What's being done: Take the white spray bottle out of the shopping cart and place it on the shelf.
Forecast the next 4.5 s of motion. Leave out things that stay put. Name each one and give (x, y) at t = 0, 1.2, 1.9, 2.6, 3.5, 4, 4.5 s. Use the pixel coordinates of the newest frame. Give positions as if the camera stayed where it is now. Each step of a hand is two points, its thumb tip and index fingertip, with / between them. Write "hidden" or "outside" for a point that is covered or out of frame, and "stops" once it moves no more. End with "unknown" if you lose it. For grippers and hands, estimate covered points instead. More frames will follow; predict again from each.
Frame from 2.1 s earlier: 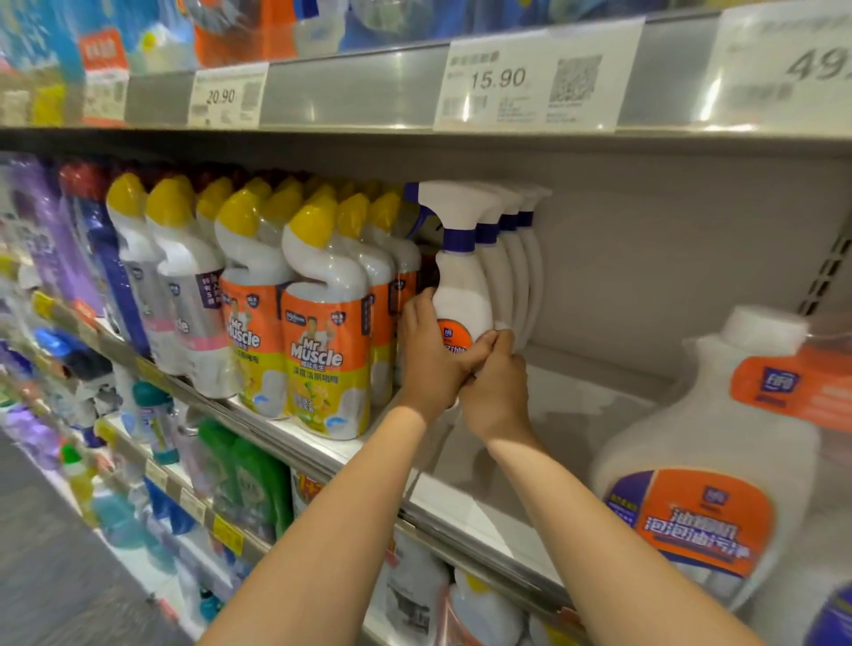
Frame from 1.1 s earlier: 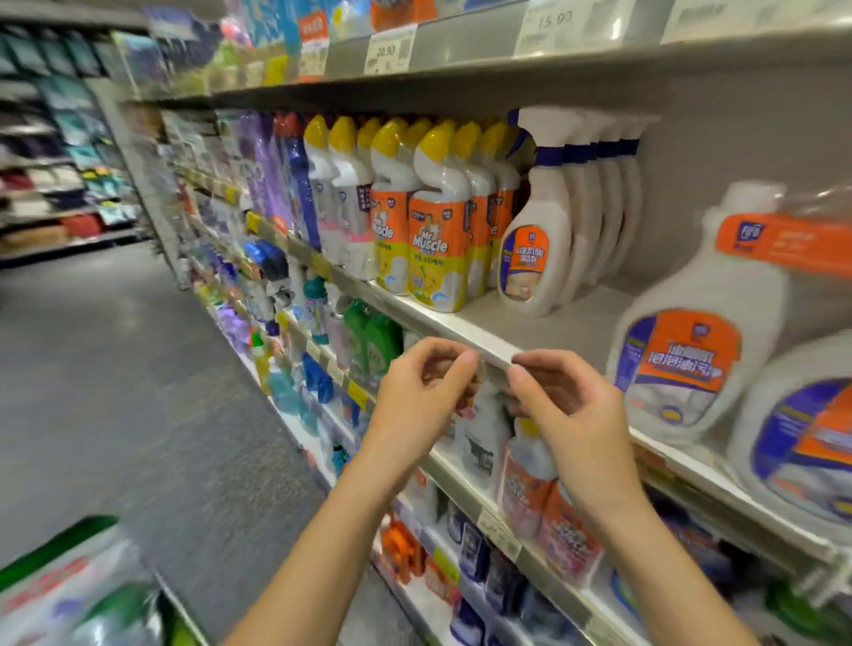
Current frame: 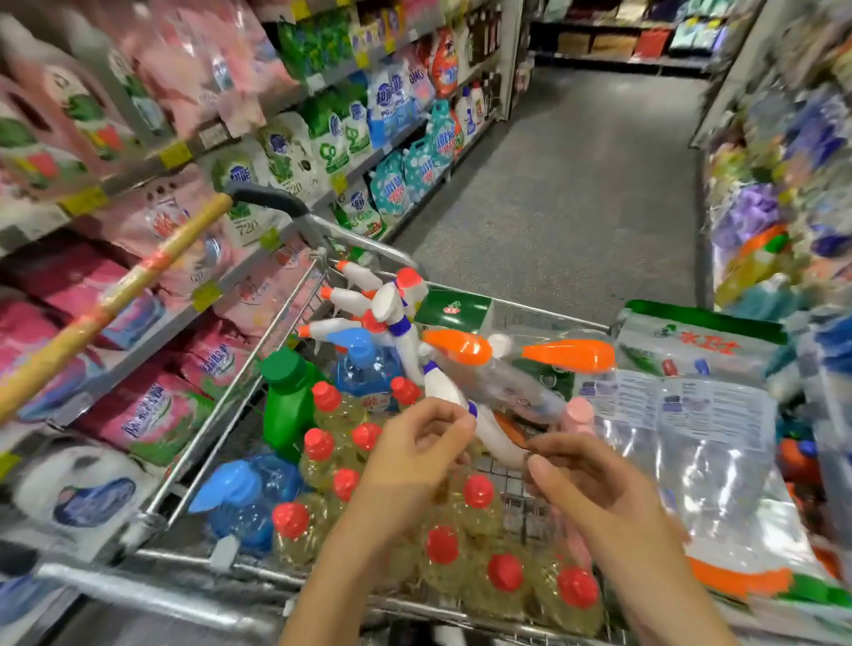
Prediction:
white spray bottle with blue collar: (490, 430) (475, 389) (428, 272) outside hidden hidden hidden
left hand: (472, 421)/(477, 429) (423, 373)/(414, 334) (402, 309)/(414, 310) outside unknown
right hand: (523, 469)/(525, 454) (477, 414)/(485, 367) (439, 326)/(445, 290) outside unknown

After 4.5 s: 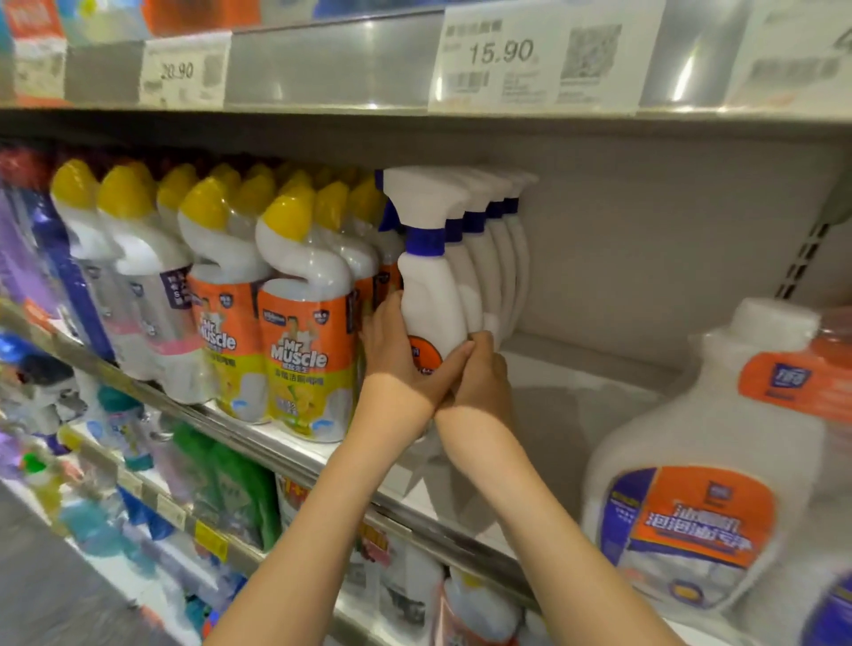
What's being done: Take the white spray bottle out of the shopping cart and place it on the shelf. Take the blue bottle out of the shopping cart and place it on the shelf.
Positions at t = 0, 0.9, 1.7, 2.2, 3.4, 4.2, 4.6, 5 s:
white spray bottle with blue collar: (431, 309) (422, 336) stops
left hand: (469, 341)/(408, 285) (433, 513)/(430, 479) unknown
right hand: (445, 335)/(451, 345) (462, 588)/(468, 533) unknown

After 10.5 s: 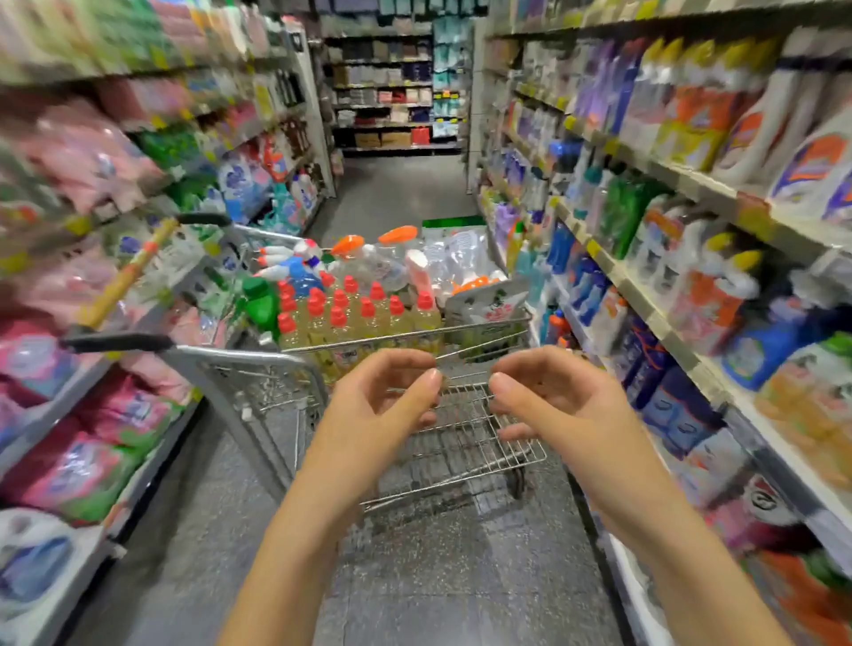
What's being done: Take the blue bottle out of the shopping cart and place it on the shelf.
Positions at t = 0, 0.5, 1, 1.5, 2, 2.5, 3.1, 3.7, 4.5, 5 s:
blue pump bottle: (304, 282) (304, 282) (304, 282) (297, 278) (310, 287) (306, 294) (278, 227) (277, 205) (314, 194) (480, 244)
left hand: (443, 379)/(443, 364) (301, 291)/(300, 288) (267, 274)/(264, 272) (284, 273)/(276, 265) (296, 277)/(295, 261) (305, 277)/(292, 260) (283, 243)/(269, 229) (277, 198)/(271, 206) (308, 186)/(315, 191) (464, 233)/(501, 235)
right hand: (498, 386)/(488, 376) (327, 280)/(326, 280) (291, 265)/(292, 257) (294, 279)/(299, 263) (311, 295)/(302, 275) (311, 299)/(303, 283) (260, 223)/(265, 198) (277, 204)/(277, 192) (309, 187)/(320, 179) (449, 228)/(504, 215)

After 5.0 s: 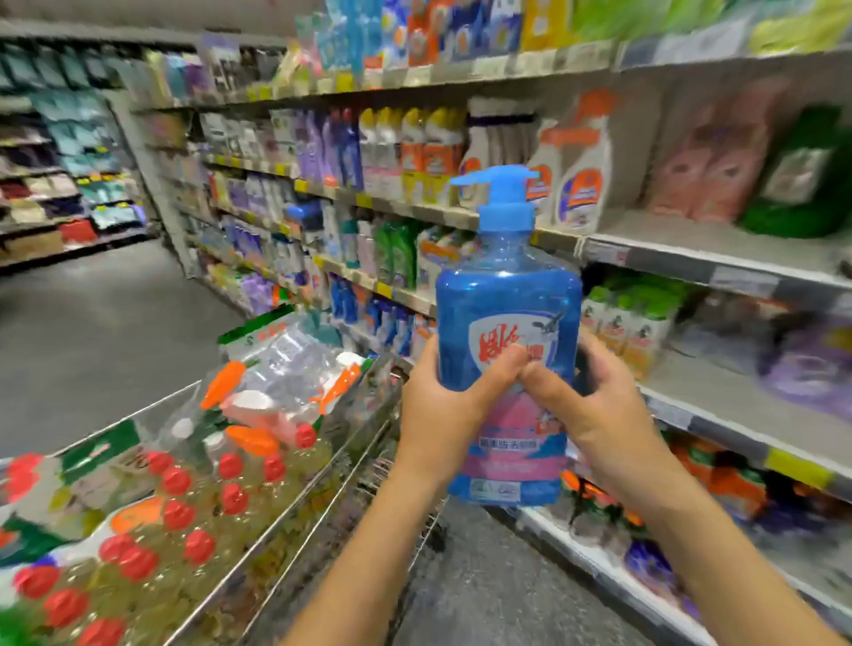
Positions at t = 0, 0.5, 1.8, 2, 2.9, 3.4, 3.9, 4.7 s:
blue pump bottle: (507, 357) outside outside outside outside outside outside hidden
left hand: (520, 357)/(498, 333) outside outside outside outside unknown
right hand: (520, 362)/(519, 314) outside outside outside unknown

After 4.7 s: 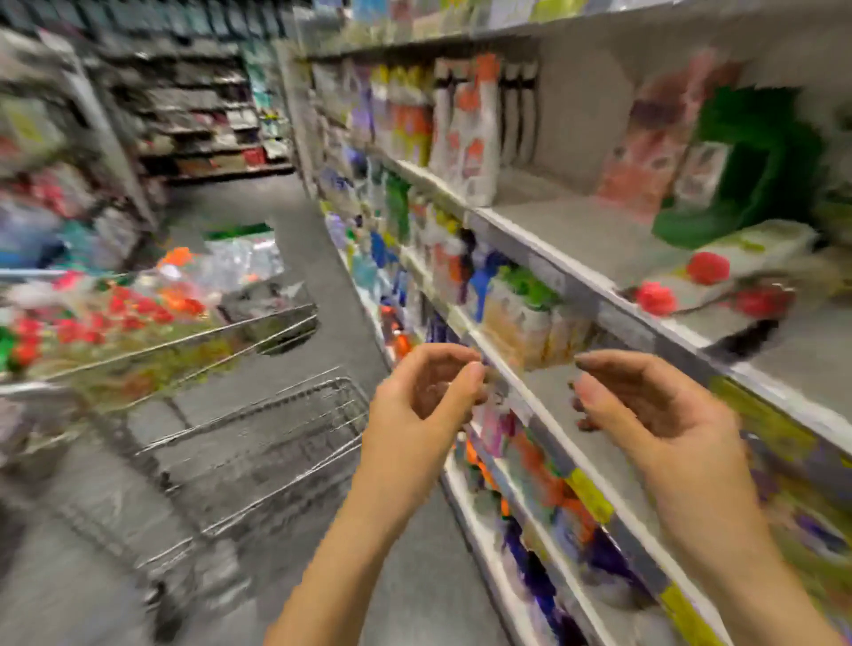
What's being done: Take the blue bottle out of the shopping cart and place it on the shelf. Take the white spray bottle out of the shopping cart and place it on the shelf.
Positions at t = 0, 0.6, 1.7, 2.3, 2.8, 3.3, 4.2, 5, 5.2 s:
white spray bottle with blue collar: hidden hidden (89, 317) (96, 318) (49, 258) (23, 202) (272, 152) (399, 152) (395, 134)
left hand: (486, 369)/(485, 368) (120, 269)/(133, 276) (6, 292)/(1, 285) (8, 297)/(12, 295) (38, 272)/(28, 269) (12, 213)/(26, 223) (264, 164)/(277, 173) (386, 158)/(405, 168) (386, 138)/(399, 147)
right hand: (582, 393)/(574, 375) (180, 270)/(181, 267) (59, 329)/(61, 320) (79, 327)/(88, 313) (45, 255)/(47, 247) (18, 202)/(27, 194) (260, 165)/(274, 160) (389, 160)/(401, 153) (389, 138)/(400, 134)

